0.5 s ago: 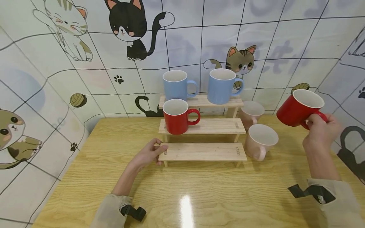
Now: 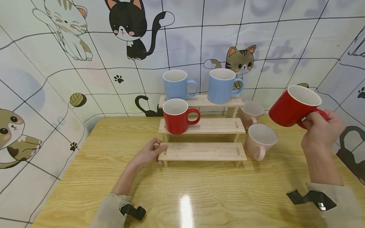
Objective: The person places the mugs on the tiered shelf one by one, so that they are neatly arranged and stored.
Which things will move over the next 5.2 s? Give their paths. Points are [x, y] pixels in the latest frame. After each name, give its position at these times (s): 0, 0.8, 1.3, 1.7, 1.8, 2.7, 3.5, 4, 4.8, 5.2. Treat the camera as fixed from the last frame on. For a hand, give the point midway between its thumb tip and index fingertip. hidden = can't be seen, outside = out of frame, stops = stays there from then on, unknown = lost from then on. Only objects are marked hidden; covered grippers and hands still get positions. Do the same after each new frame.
red mug: [295, 106] [252, 116] [234, 120] [228, 118] [227, 118] [224, 115] stops
right hand: [312, 114] [276, 120] [255, 122] [248, 122] [247, 122] [243, 116] [241, 112] [250, 111] [271, 124] [277, 138]

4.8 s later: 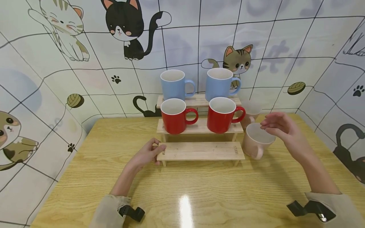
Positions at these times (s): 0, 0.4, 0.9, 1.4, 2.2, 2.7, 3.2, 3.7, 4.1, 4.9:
pale pink mug: [258, 140] [258, 140] [258, 140] [258, 140] [266, 140] [277, 140] [275, 141] [254, 146] [234, 146] [195, 143]
right hand: [268, 123] [274, 137] [273, 145] [265, 151] [275, 147] [292, 144] [291, 145] [278, 150] [258, 150] [218, 146]

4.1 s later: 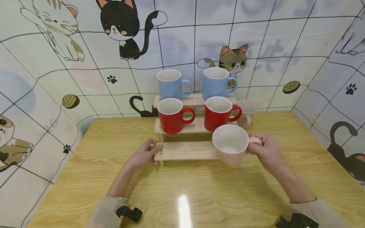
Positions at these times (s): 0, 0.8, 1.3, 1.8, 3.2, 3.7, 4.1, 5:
pale pink mug: [230, 144] [192, 143] [176, 144] [171, 143] stops
right hand: [254, 148] [215, 145] [198, 146] [193, 145] [190, 139] [205, 142] [218, 142] [249, 135]

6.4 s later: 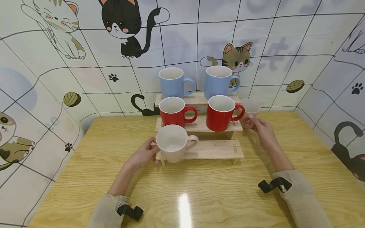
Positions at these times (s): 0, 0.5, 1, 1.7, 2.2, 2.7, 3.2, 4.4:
pale pink mug: [249, 113] [251, 119] [259, 118] [272, 121] [268, 131] [251, 142] [231, 143] [225, 142]
right hand: [253, 122] [260, 125] [272, 124] [286, 127] [284, 137] [267, 148] [247, 147] [241, 145]

